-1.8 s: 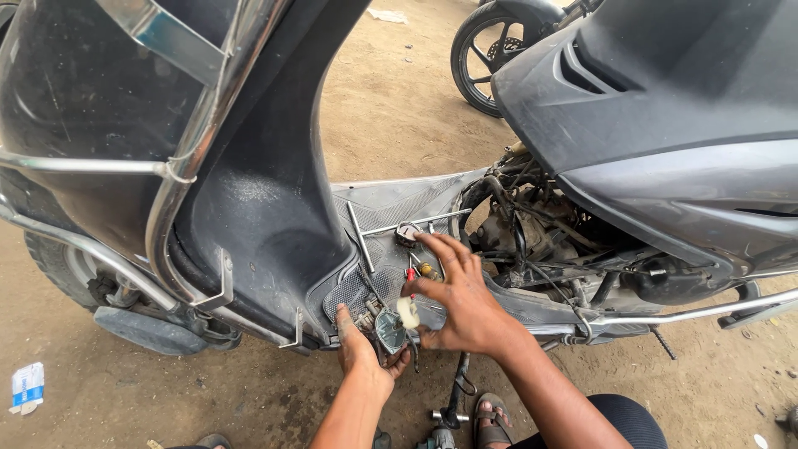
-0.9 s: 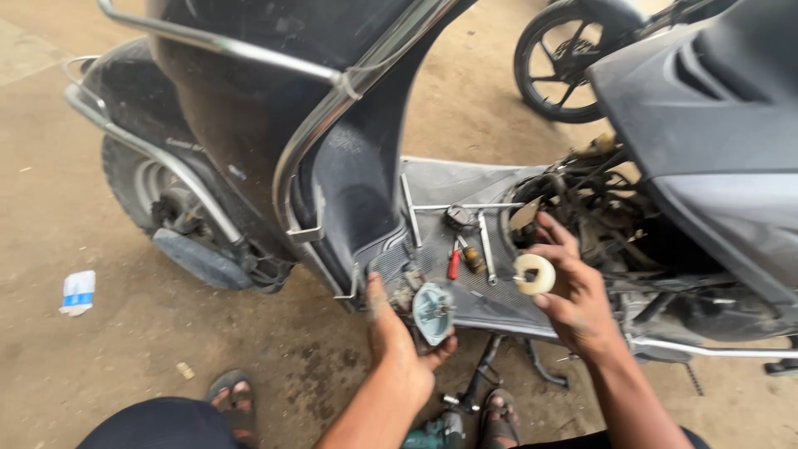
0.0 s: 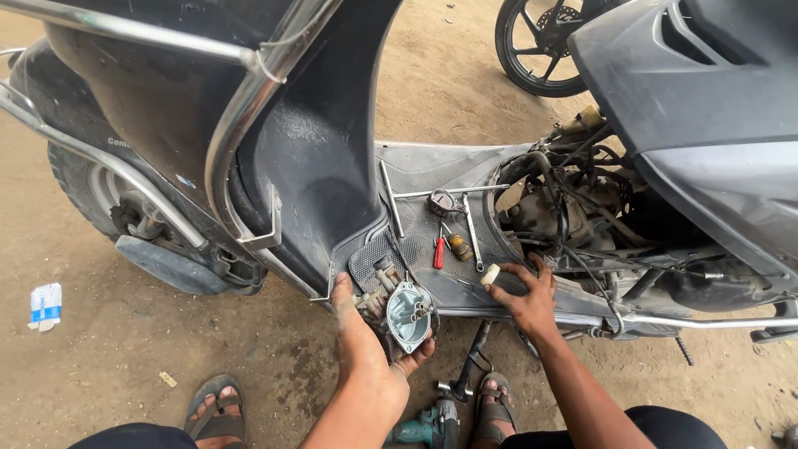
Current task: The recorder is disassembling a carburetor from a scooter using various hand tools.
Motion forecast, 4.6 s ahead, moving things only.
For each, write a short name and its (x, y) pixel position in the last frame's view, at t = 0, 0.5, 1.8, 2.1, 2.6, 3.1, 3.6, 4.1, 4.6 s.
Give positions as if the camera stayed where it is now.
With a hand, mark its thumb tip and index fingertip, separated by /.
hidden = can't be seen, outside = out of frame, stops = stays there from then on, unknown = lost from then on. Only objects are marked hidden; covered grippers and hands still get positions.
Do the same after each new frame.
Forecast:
metal carburetor body: (403, 312) (397, 308) (399, 306) (400, 305) (398, 305) (389, 307) stops
cream plastic carburetor float: (490, 276) (499, 281) (500, 270) (513, 265) (511, 268) (508, 270) (506, 273) hidden hidden
small silver combination wrench: (473, 233) (473, 233) (473, 233) (473, 233) (473, 233) (473, 233) (473, 233) (473, 233) (481, 218)
left hand: (338, 275)/(402, 293) (332, 271)/(397, 287) (336, 269)/(399, 287) (337, 268)/(399, 286) (335, 269)/(397, 286) (325, 270)/(388, 287) (323, 271)/(386, 289) (329, 272)/(392, 289) (332, 270)/(391, 291)
right hand: (485, 292)/(501, 267) (492, 298)/(509, 276) (493, 284)/(506, 268) (503, 277)/(519, 256) (480, 273)/(486, 264) (481, 269)/(488, 264) (509, 251)/(513, 254) (498, 255)/(510, 264) (483, 246)/(504, 233)

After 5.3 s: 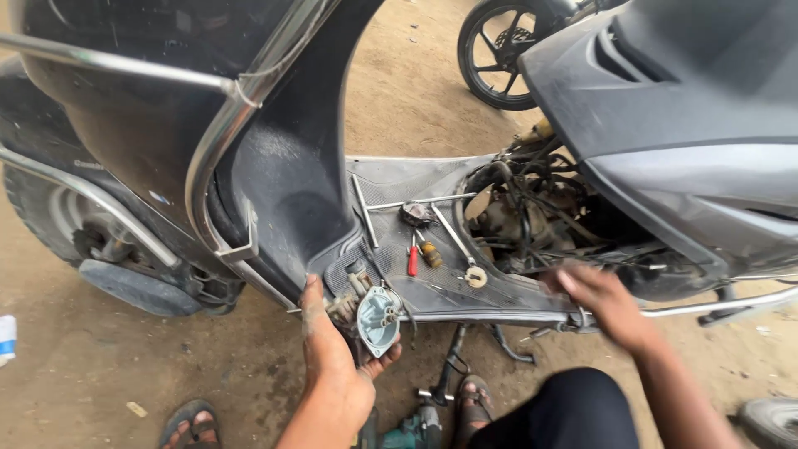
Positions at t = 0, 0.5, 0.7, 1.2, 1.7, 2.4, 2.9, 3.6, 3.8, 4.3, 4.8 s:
metal carburetor body: (372, 316) (388, 322) (370, 328) (352, 337) (356, 332) (363, 331) (297, 305) (426, 313) (426, 313) (421, 315) (413, 317)
left hand: (312, 281)/(371, 297) (331, 284)/(387, 301) (320, 290)/(371, 300) (305, 288)/(367, 304) (300, 292)/(355, 305) (296, 292)/(356, 298) (238, 292)/(313, 304) (372, 275)/(405, 306) (371, 274)/(405, 305) (366, 276)/(395, 308) (359, 280)/(391, 313)

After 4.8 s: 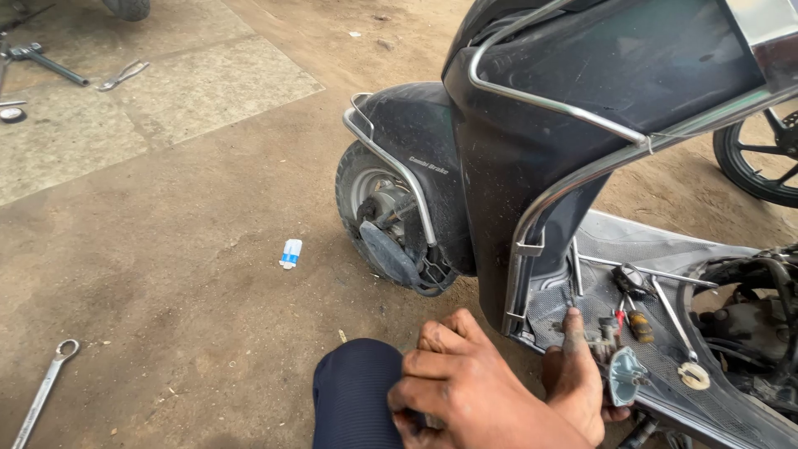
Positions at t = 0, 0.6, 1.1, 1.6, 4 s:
metal carburetor body: (617, 369) (573, 375) (573, 368) (580, 365) (605, 368)
left hand: (571, 312)/(586, 356) (542, 317)/(584, 341) (537, 307)/(589, 356) (540, 307)/(590, 354) (552, 295)/(625, 329)
right hand: (411, 426)/(409, 403) outside outside outside unknown

